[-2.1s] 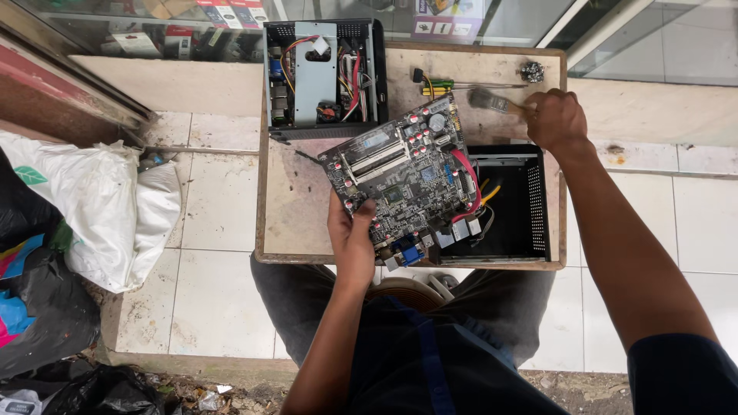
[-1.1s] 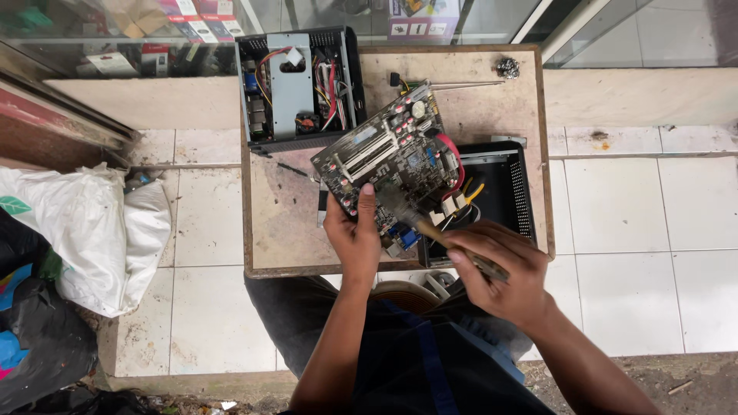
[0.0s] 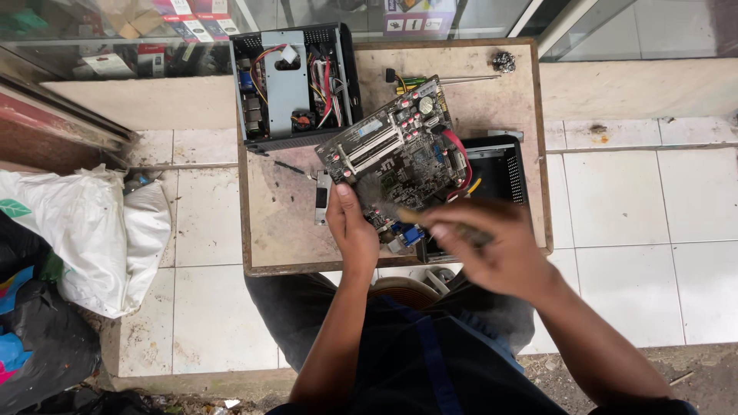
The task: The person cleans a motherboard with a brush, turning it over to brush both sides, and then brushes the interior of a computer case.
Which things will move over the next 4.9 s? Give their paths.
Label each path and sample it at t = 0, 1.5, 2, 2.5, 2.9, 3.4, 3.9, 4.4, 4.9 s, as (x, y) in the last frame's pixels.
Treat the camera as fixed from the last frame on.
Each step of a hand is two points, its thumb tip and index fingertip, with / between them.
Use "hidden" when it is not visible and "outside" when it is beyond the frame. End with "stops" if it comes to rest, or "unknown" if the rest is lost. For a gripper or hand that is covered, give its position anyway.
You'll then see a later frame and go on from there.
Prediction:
black motherboard: (394, 161) (434, 198) (430, 194) (420, 183) (401, 178) (394, 172) (379, 148) (377, 174) (385, 177)
wooden-handled paintbrush: (424, 219) (447, 186) (457, 181) (436, 154) (481, 130) (448, 175) (521, 120) (488, 179) (492, 136)
left hand: (342, 189)/(348, 166) (425, 219)/(391, 182) (413, 202)/(379, 167) (403, 190)/(374, 161) (393, 182)/(369, 162) (381, 178)/(358, 162) (374, 156)/(346, 127) (367, 185)/(343, 164) (368, 190)/(339, 163)
right hand: (437, 226)/(423, 224) (495, 157)/(465, 178) (515, 156)/(482, 187) (463, 139)/(452, 159) (508, 106)/(486, 135) (461, 166)/(457, 192) (578, 113)/(535, 128) (504, 157)/(500, 196) (531, 125)/(508, 143)

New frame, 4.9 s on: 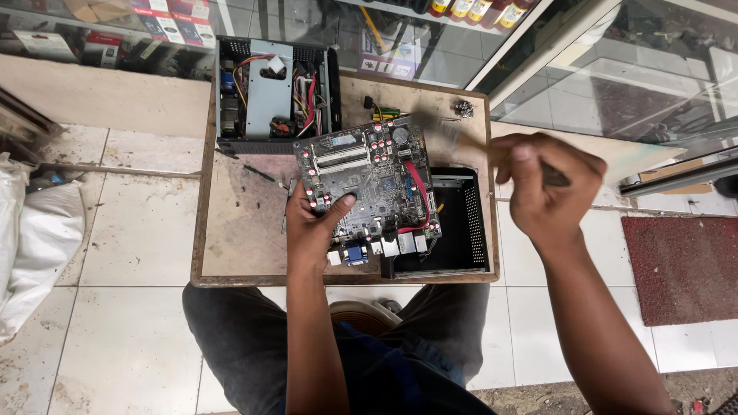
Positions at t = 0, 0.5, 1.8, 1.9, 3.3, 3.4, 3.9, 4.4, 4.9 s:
black motherboard: (367, 187) (366, 188) (355, 212) (351, 208) (344, 202) (337, 196) (336, 192) (325, 183) (321, 182)
wooden-handled paintbrush: (484, 146) (474, 147) (461, 185) (451, 211) (450, 220) (450, 220) (431, 208) (470, 200) (493, 229)
left hand: (350, 197)/(322, 169) (354, 196)/(325, 164) (343, 217)/(294, 196) (340, 213)/(303, 189) (330, 213)/(288, 188) (326, 210)/(295, 183) (320, 207)/(291, 181) (310, 205)/(280, 184) (298, 203)/(267, 186)
right hand: (520, 138)/(496, 155) (500, 125)/(480, 140) (491, 165)/(467, 180) (470, 184)/(454, 202) (459, 193)/(450, 215) (466, 195)/(454, 218) (462, 195)/(446, 205) (518, 209)/(492, 219) (554, 215)/(524, 234)

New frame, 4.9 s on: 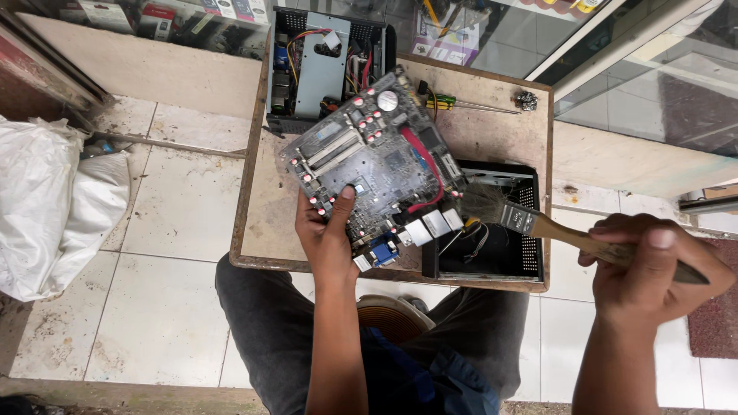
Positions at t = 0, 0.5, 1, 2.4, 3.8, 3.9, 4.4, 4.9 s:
black motherboard: (371, 168) (363, 167) (399, 166) (389, 177) (406, 174) (405, 173) (461, 190) (483, 188)
wooden-handled paintbrush: (571, 236) (521, 236) (574, 237) (513, 265) (510, 235) (585, 199) (543, 197) (592, 130)
left hand: (348, 189)/(314, 169) (335, 191)/(295, 174) (372, 191)/(360, 172) (374, 198)/(390, 188) (383, 195)/(385, 185) (382, 195)/(386, 187) (421, 203)/(416, 180) (424, 225)/(442, 254)
right hand: (659, 227)/(607, 245) (553, 228)/(531, 238) (677, 255)/(614, 251) (577, 253)/(551, 286) (565, 216)/(547, 226) (664, 192)/(626, 207) (537, 203)/(498, 175) (525, 165)/(545, 151)

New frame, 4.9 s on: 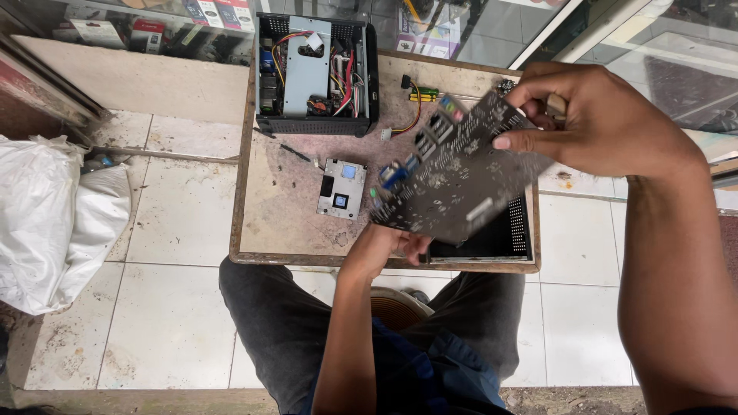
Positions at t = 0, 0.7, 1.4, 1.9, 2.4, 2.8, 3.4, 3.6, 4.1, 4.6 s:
black motherboard: (464, 169) (425, 149) (382, 138) (391, 143) (390, 143) (395, 143) (395, 146) (407, 148) (423, 150) (424, 149)
wooden-handled paintbrush: (556, 106) (600, 176) (482, 227) (487, 229) (486, 221) (485, 237) (565, 203) (485, 235) (550, 179) (428, 222)
left hand: (412, 211)/(431, 237) (418, 200)/(390, 165) (357, 184)/(353, 166) (357, 193)/(361, 178) (371, 189)/(345, 182) (385, 188)/(360, 171) (385, 187)/(360, 166) (396, 187)/(378, 165) (423, 203)/(397, 175) (430, 199)/(406, 178)
right hand: (497, 144)/(516, 129) (732, 109)/(685, 112) (483, 234)/(482, 227) (502, 233)/(497, 247) (505, 231)/(495, 242) (516, 246)/(508, 251) (602, 201)/(577, 214) (494, 231)/(496, 246) (616, 188)/(569, 218) (418, 239)/(421, 231)

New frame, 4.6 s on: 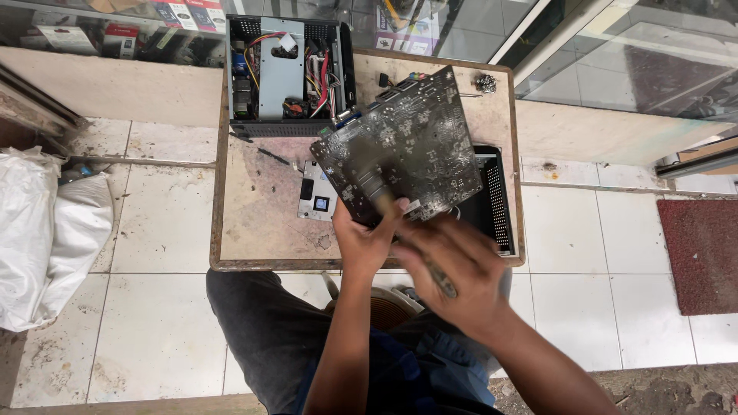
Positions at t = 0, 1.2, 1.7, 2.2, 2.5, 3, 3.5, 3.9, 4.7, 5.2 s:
black motherboard: (399, 150) (403, 156) (415, 157) (410, 163) (403, 161) (423, 172) (415, 171) (416, 178) (392, 158) (448, 186)
wooden-handled paintbrush: (401, 225) (363, 242) (425, 192) (542, 141) (433, 258) (440, 224) (514, 211) (574, 167) (569, 216) (495, 252)
left hand: (407, 200)/(383, 179) (404, 198)/(373, 167) (412, 204)/(387, 173) (409, 202)/(383, 172) (347, 197)/(346, 184) (350, 212)/(363, 191) (395, 203)/(384, 180) (406, 217)/(386, 188) (392, 205)/(372, 183) (411, 212)/(428, 207)
right hand: (391, 243)/(395, 234) (381, 266)/(380, 249) (444, 200)/(441, 217) (580, 121)/(554, 145) (439, 241)/(464, 270) (457, 205)/(450, 231) (543, 186)/(529, 196) (655, 154)/(607, 169) (604, 172)/(575, 222) (511, 185)/(495, 194)

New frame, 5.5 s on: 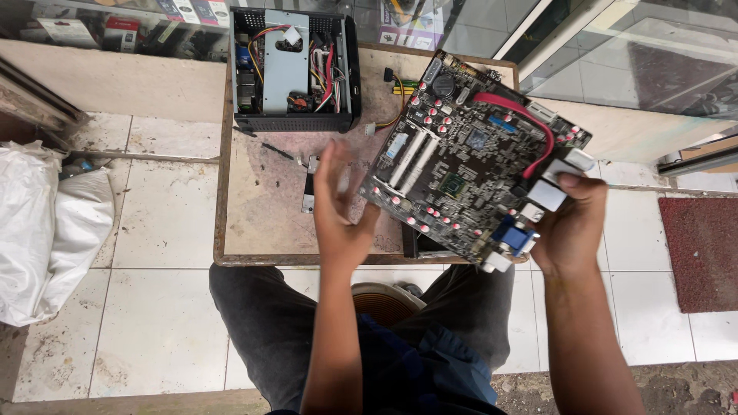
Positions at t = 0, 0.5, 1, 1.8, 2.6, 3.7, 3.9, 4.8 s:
black motherboard: (476, 158) (455, 162) (448, 161) (431, 165) (430, 166) (426, 163) (426, 162) (439, 148)
wooden-handled paintbrush: (497, 249) (490, 250) (485, 241) hidden hidden (482, 237) (483, 240) (474, 242)
left hand: (375, 206)/(327, 142) (424, 219)/(401, 179) (425, 203)/(392, 173) (413, 199)/(365, 172) (412, 202)/(364, 176) (405, 197)/(367, 185) (407, 205)/(379, 193) (421, 216)/(406, 202)
right hand: (556, 183)/(535, 164) (535, 189)/(518, 165) (510, 178)/(501, 178) (491, 207)/(483, 198) (483, 205)/(482, 192) (487, 196)/(479, 203) (492, 192)/(484, 202) (513, 150)/(494, 168)

